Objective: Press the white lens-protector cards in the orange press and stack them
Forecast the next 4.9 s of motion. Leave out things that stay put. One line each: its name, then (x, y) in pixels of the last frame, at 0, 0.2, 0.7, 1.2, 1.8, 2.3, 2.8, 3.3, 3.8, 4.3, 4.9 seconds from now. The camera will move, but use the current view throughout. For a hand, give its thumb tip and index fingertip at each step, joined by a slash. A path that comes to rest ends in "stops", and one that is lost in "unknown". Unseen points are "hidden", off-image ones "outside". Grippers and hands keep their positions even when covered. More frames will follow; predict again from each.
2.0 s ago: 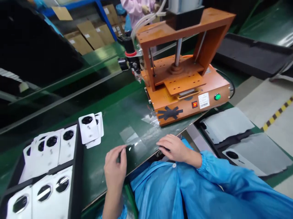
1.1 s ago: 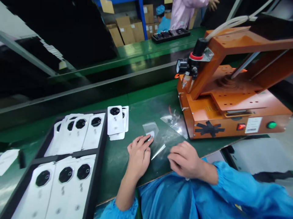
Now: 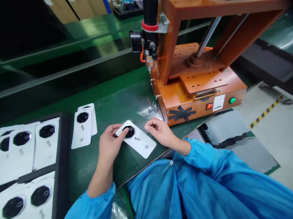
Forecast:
white card with black lens ring: hidden hidden hidden hidden hidden hidden hidden hidden hidden (222, 149) (220, 136)
white card with black lens ring: (136, 139) (139, 139) (144, 145) (145, 146) (145, 146) (143, 144) (233, 120) (228, 94) (198, 85) (201, 86) (205, 92)
left hand: (129, 129)/(124, 127) (129, 129)/(126, 128) (129, 146)/(121, 135) (141, 149)/(126, 138) (141, 149)/(127, 137) (140, 149)/(126, 137) (179, 110)/(174, 105) (248, 68)/(235, 59) unknown
right hand: (145, 127)/(146, 130) (142, 127)/(142, 129) (135, 131)/(137, 133) (135, 135)/(136, 137) (135, 133)/(137, 134) (154, 159)/(146, 151) (247, 143)/(255, 133) (236, 111)/(231, 101) (203, 92)/(196, 87) (207, 93)/(198, 90) (235, 116)/(233, 107)

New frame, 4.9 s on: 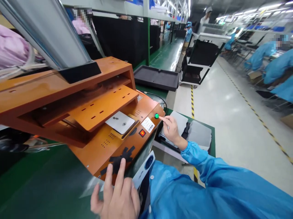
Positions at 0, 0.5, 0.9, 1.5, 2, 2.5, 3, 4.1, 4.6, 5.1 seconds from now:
white card with black lens ring: (144, 170) (156, 175) (191, 144) (194, 149) stops
left hand: (135, 185)/(134, 187) (143, 196)/(148, 190) (154, 195)/(152, 180) (158, 196)/(159, 184) outside outside outside outside outside outside
right hand: (165, 123)/(159, 117) (162, 175)/(155, 161) (190, 146)/(189, 144) (195, 147)/(197, 146) (154, 191)/(155, 191) outside outside outside outside outside

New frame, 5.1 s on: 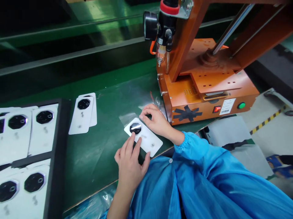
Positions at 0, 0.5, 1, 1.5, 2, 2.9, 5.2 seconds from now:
white card with black lens ring: (144, 137) (143, 135) (143, 134) (143, 135) (141, 134) (207, 151) (274, 109)
left hand: (149, 152)/(143, 140) (148, 151)/(142, 140) (148, 151)/(142, 140) (148, 151)/(142, 140) (143, 153)/(135, 139) (173, 120)/(171, 114) (229, 81)/(224, 77)
right hand: (141, 116)/(141, 119) (137, 122)/(138, 125) (137, 121)/(139, 123) (138, 121)/(139, 123) (155, 155)/(150, 141) (235, 176)/(219, 167) (286, 130)/(292, 129)

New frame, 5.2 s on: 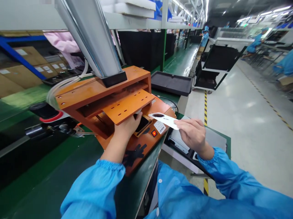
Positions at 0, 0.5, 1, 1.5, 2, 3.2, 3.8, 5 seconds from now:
white card with black lens ring: hidden (147, 121) (159, 185) (159, 187) (157, 186) (182, 174) (206, 158) hidden
white card with black lens ring: (166, 120) (162, 109) (133, 120) (134, 119) (134, 121) (142, 127) (142, 127) hidden
left hand: (141, 113)/(138, 112) (148, 136)/(150, 128) (145, 197)/(150, 193) (144, 192)/(150, 192) (143, 189)/(148, 186) (192, 195)/(192, 185) (179, 200)/(180, 194) (68, 216)/(66, 212)
right hand: (180, 127)/(177, 128) (172, 120)/(166, 116) (140, 125)/(134, 125) (139, 122)/(135, 123) (139, 136)/(136, 128) (184, 169)/(184, 173) (209, 160)/(210, 161) (66, 210)/(62, 212)

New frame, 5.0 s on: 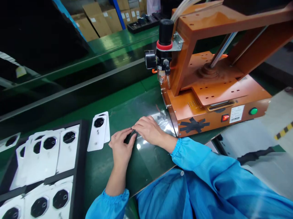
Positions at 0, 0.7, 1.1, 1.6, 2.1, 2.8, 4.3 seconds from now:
white card with black lens ring: (98, 133) (98, 133) (98, 127) (100, 131) (115, 153) (145, 161) (144, 158)
left hand: (135, 134)/(133, 131) (142, 142)/(136, 128) (104, 133)/(94, 135) (110, 134)/(94, 142) (116, 150)/(105, 141) (156, 177)/(148, 164) (158, 174)/(150, 162)
right hand: (136, 130)/(133, 130) (151, 144)/(146, 143) (155, 148)/(153, 149) (156, 149)/(154, 151) (157, 143)/(158, 144) (140, 139)/(141, 141) (137, 144)/(140, 145)

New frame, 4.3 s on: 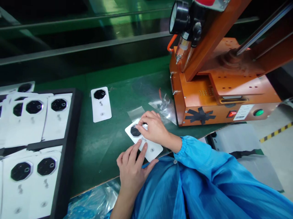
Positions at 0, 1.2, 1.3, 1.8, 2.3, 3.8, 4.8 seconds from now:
white card with black lens ring: hidden hidden hidden hidden hidden (202, 150) (210, 154)
white card with black lens ring: (144, 139) (193, 140) (209, 135) (226, 141) (274, 149) (226, 88) (219, 92)
left hand: (154, 157)/(147, 145) (139, 155)/(144, 145) (153, 155)/(157, 145) unknown
right hand: (137, 126)/(140, 127) (206, 152)/(200, 146) (222, 150)/(224, 146) (255, 147)/(247, 143) outside (236, 95)/(226, 93) (239, 58)/(236, 61)

